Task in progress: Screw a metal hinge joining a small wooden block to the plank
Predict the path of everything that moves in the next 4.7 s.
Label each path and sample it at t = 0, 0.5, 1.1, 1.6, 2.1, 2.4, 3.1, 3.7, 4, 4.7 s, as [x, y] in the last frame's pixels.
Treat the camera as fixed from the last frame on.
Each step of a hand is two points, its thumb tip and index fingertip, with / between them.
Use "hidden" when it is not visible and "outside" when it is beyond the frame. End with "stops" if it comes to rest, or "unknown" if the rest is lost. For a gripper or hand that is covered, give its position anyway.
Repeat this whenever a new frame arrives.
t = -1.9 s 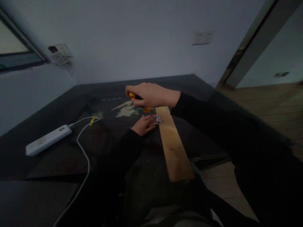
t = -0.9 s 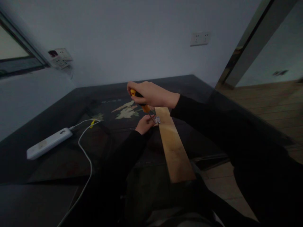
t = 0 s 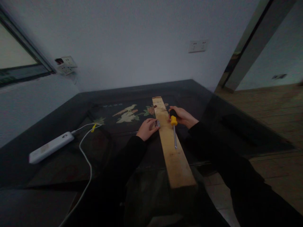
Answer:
yellow and black screwdriver: [174, 121] [170, 121] [170, 122] [174, 118] [181, 113] [188, 112] [202, 112] [209, 118] stops
left hand: [159, 127]/[158, 120] [159, 130]/[158, 120] [159, 129]/[158, 120] [159, 128]/[158, 120] [159, 129]/[158, 120] [159, 128]/[158, 120] [160, 130]/[157, 119] [156, 141]/[156, 132] [157, 141]/[156, 131] [168, 140]/[164, 128]
right hand: [170, 108]/[169, 110] [167, 109]/[166, 111] [166, 108]/[166, 111] [178, 102]/[176, 106] [188, 99]/[185, 103] [196, 98]/[193, 102] [207, 116]/[208, 110] [208, 125]/[204, 123] [208, 127]/[203, 123] [172, 130]/[171, 121]

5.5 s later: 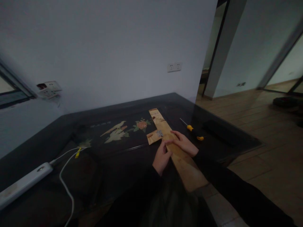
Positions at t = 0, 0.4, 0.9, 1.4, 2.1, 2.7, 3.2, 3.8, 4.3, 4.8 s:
long wooden plank: [175, 149] [177, 147] [177, 147] [177, 147] [177, 147] [177, 147] [179, 145] [181, 143] [182, 140] [182, 139]
small wooden block: [153, 137] [158, 136] hidden hidden hidden [158, 137] [159, 136] [162, 134] [163, 131] [163, 130]
metal hinge: [160, 133] [162, 134] [161, 134] [162, 134] [161, 134] [162, 133] [163, 132] [166, 131] [167, 128] [167, 128]
left hand: [172, 154]/[173, 142] [158, 136]/[160, 132] [162, 140]/[161, 130] [163, 139]/[162, 130] [162, 140]/[161, 130] [161, 140]/[160, 129] [162, 141]/[160, 129] [163, 138]/[162, 129] [163, 136]/[163, 128] [163, 135]/[163, 127]
right hand: [171, 140]/[170, 132] [166, 137]/[162, 127] [165, 136]/[160, 128] [167, 135]/[159, 130] [166, 135]/[160, 130] [167, 150]/[167, 134] [170, 147]/[169, 134] [173, 143]/[172, 132] [174, 141]/[174, 130] [173, 141]/[173, 129]

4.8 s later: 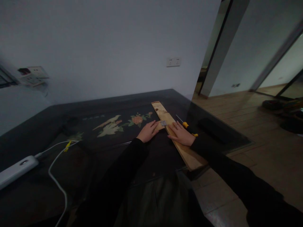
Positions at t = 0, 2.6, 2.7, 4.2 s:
left hand: [158, 131]/[159, 123] [136, 122]/[143, 122] stops
right hand: [168, 137]/[169, 125] [130, 129]/[128, 128] unknown

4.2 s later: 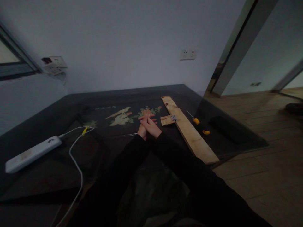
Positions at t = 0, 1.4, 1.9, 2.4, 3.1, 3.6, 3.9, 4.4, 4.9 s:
long wooden plank: [187, 127] [187, 127] [187, 127] [187, 127] [187, 127] [187, 127] [187, 127] [184, 128] [178, 129]
left hand: [149, 114]/[154, 114] [148, 115]/[154, 116] [148, 115]/[154, 116] [148, 115]/[154, 116] [148, 114]/[152, 114] [148, 116]/[149, 115] [151, 119]/[152, 118] [152, 121]/[154, 120] [152, 122]/[154, 120]

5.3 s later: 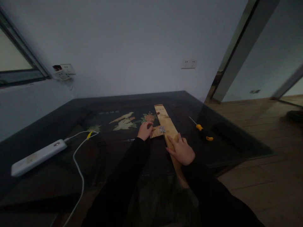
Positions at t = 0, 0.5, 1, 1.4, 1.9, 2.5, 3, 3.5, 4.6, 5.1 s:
left hand: [151, 127]/[154, 125] [154, 131]/[155, 129] [157, 129]/[155, 129] [157, 129]/[155, 129] [157, 129]/[154, 129] [156, 128]/[153, 130] stops
right hand: [167, 148]/[168, 136] [181, 162]/[176, 150] [159, 128]/[157, 126] [158, 135]/[156, 129] [158, 134]/[157, 129] [158, 134]/[159, 130] [158, 134]/[159, 130] [158, 133]/[159, 129] [162, 135]/[161, 128] [163, 133]/[162, 129]

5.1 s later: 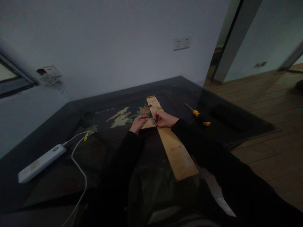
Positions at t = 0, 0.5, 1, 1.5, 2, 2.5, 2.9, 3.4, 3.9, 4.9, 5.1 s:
right hand: [157, 125]/[156, 120] [156, 125]/[156, 120] [157, 124]/[156, 120] [157, 125]/[156, 119] [157, 125]/[153, 120] [156, 122]/[151, 116] [160, 125]/[158, 117] [157, 120]/[160, 115] stops

